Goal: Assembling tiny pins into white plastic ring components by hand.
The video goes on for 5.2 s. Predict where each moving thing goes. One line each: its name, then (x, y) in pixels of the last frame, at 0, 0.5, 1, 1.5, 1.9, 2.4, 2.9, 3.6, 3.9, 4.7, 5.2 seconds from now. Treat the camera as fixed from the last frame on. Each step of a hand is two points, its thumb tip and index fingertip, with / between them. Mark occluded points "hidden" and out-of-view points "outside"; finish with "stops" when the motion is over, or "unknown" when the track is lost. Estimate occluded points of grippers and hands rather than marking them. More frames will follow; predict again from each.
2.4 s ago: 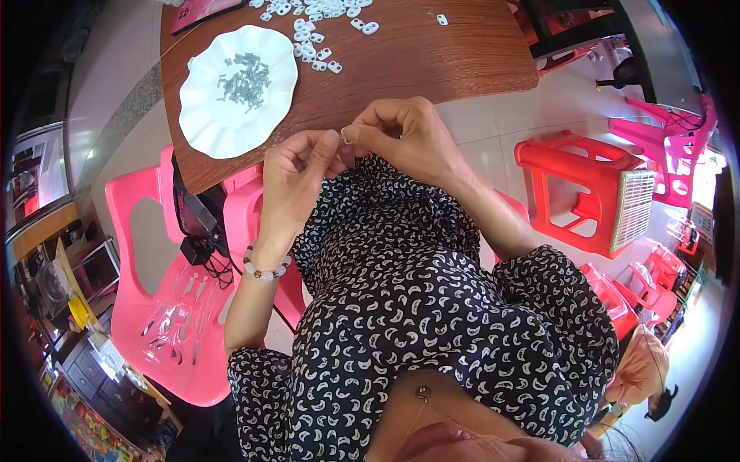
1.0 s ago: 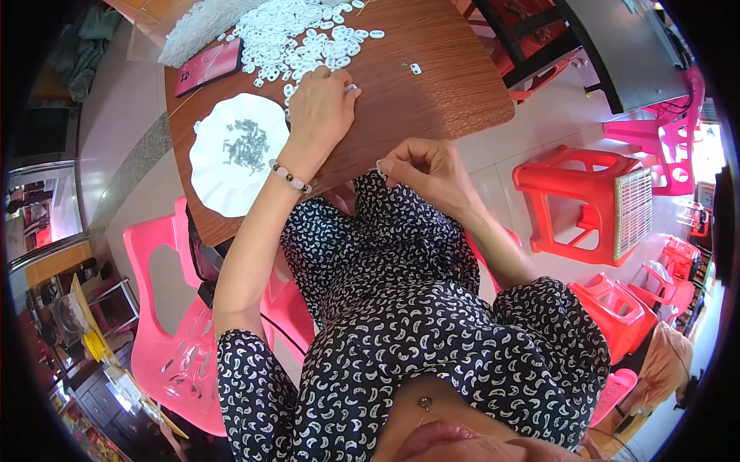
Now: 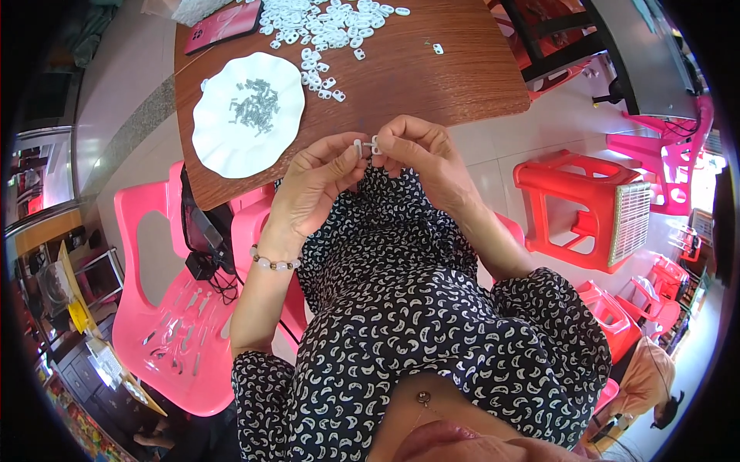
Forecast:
small white plastic insert: (376, 144) (374, 151) (376, 157) (375, 159) (374, 158) (372, 158) (371, 158) (367, 171) (371, 173) (375, 176) (380, 183)
white oval plastic ring: (358, 148) (367, 156) (353, 155) (354, 157) (354, 156) (354, 156) (353, 156) (360, 165) (365, 169) (368, 170) (375, 179)
tiny metal pin: (367, 144) (366, 150) (368, 157) (367, 160) (366, 159) (365, 159) (364, 160) hidden hidden hidden hidden
left hand: (351, 148)/(361, 137) (358, 163)/(370, 157) (340, 155)/(354, 154) (341, 157)/(353, 155) (344, 158)/(354, 154) (345, 157)/(353, 152) (345, 158)/(353, 152) (349, 165)/(359, 162) (346, 167)/(360, 172) (350, 169)/(364, 176) (358, 177)/(370, 181)
right hand: (388, 140)/(378, 149) (384, 146)/(378, 156) (383, 153)/(390, 166) stops

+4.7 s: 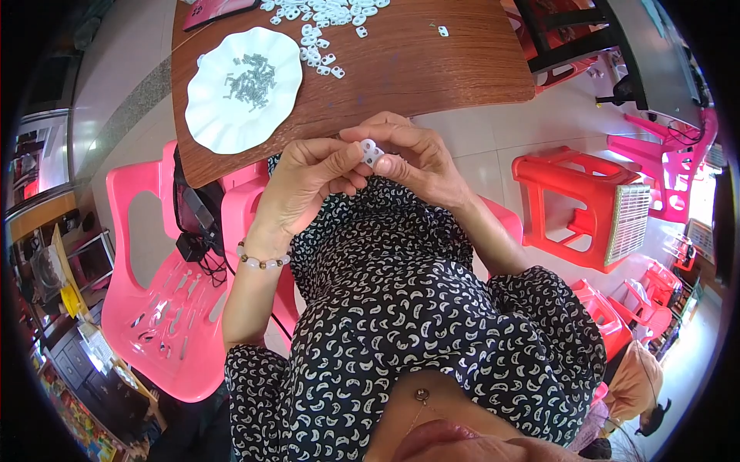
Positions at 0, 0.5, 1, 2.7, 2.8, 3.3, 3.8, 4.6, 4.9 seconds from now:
small white plastic insert: (376, 157) (382, 165) (388, 171) (378, 140) (378, 141) (353, 144) (307, 147) (292, 169) (297, 173)
white oval plastic ring: (369, 150) (376, 160) (382, 167) (373, 137) (375, 139) (351, 142) (306, 145) (291, 168) (297, 172)
left hand: (350, 148)/(365, 157) (358, 157)/(371, 162) (366, 163)/(376, 168) (356, 140)/(372, 147) (357, 140)/(373, 148) (336, 139)/(349, 145) (290, 145)/(305, 147) (277, 169)/(290, 171) (281, 171)/(296, 174)
right hand: (374, 164)/(350, 137) (384, 176)/(348, 147) (390, 183)/(349, 148) (391, 136)/(346, 120) (394, 133)/(347, 117) (390, 130)/(358, 111) outside (409, 421)/(370, 409) (301, 183)/(299, 159)

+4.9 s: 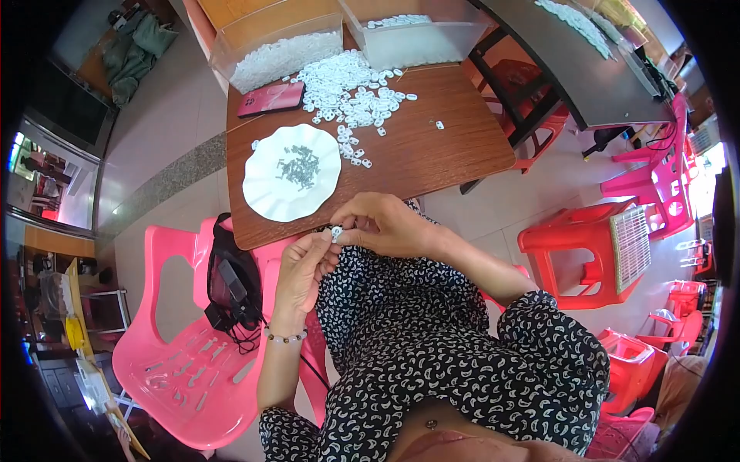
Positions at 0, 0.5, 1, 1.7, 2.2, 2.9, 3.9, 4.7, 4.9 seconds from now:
small white plastic insert: hidden hidden hidden hidden hidden hidden (362, 169) (383, 196) (388, 202)
left hand: (324, 234)/(334, 238) (317, 231)/(332, 232) (301, 246)/(314, 244) (310, 244)/(322, 244) (313, 245)/(324, 244) (316, 247)/(327, 246) (340, 228)/(349, 223) (291, 173)/(283, 168) (293, 182)/(287, 176)
right hand: (342, 238)/(339, 223) (360, 134)/(363, 131) (412, 4)/(419, 3) (378, 102)/(377, 87) (372, 132)/(364, 115) (374, 147)/(368, 142) (370, 172)/(369, 162) (396, 203)/(394, 194) (389, 212)/(388, 197)

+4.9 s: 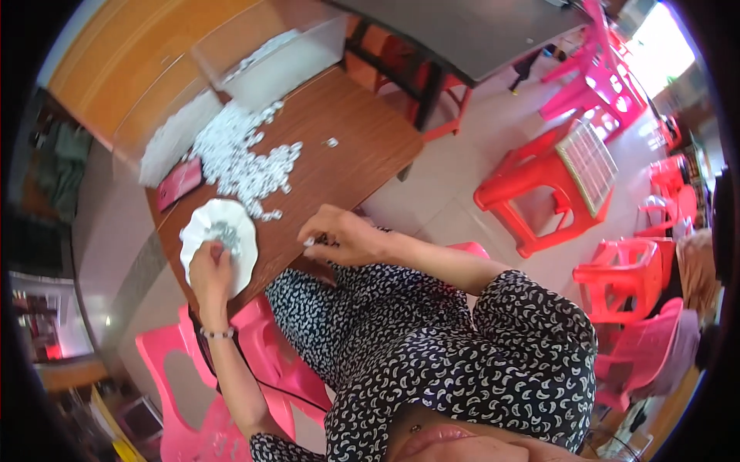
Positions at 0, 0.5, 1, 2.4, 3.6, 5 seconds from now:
left hand: (225, 252)/(219, 248) (213, 248)/(213, 250) (202, 253)/(207, 253) (205, 255)/(211, 254) (203, 256)/(218, 267) (267, 272)/(274, 268)
right hand: (313, 251)/(307, 238) (312, 243)/(314, 237) (311, 242)/(314, 237) (214, 251)/(217, 245) (215, 253)/(217, 244) (293, 251)/(288, 244)

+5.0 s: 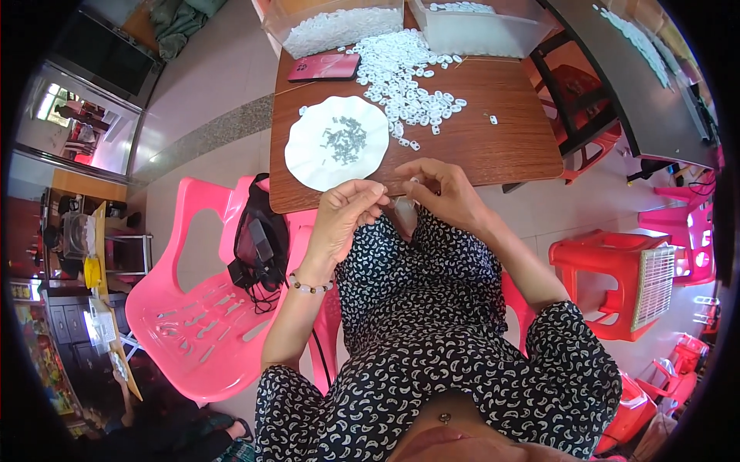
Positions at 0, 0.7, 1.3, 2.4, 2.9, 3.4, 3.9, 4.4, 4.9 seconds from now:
small white plastic insert: (414, 180) (417, 182) (413, 185) (412, 197) stops
tiny metal pin: (390, 195) (394, 197) (403, 195) stops
left hand: (375, 188)/(383, 189) (381, 193)/(387, 196) (392, 193)/(397, 198) (402, 196)/(407, 198) (402, 196)/(406, 200) stops
right hand: (408, 185)/(405, 176) (420, 184)/(411, 179) (418, 189)/(413, 184) (422, 205)/(425, 202) (422, 194)/(423, 204) stops

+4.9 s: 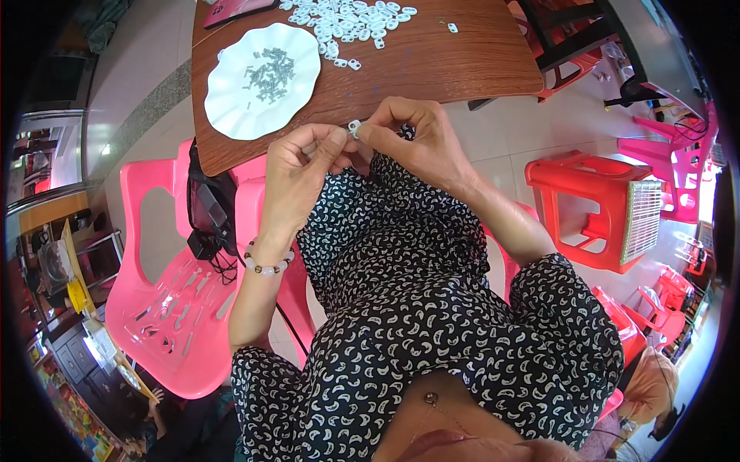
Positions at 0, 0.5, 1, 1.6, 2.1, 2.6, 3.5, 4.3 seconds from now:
small white plastic insert: (354, 128) (354, 134) (354, 138) (357, 127) (356, 130) (357, 133) (360, 126) (387, 102)
tiny metal pin: (348, 133) hidden hidden (348, 131) (350, 135) (352, 139) (352, 133) (375, 106)
left hand: (342, 132)/(351, 138) (347, 136)/(353, 140) (351, 143)/(354, 145) (333, 127)/(352, 140) (342, 138)/(350, 139) (343, 139)/(352, 140) (322, 134)/(340, 134) (341, 57)/(339, 49)
right hand: (365, 128)/(373, 140) (366, 135)/(373, 142) (366, 143)/(375, 143) (366, 128)/(371, 139) (365, 130)/(371, 141) (368, 133)/(373, 144) (371, 132)/(374, 140) (396, 107)/(397, 117)

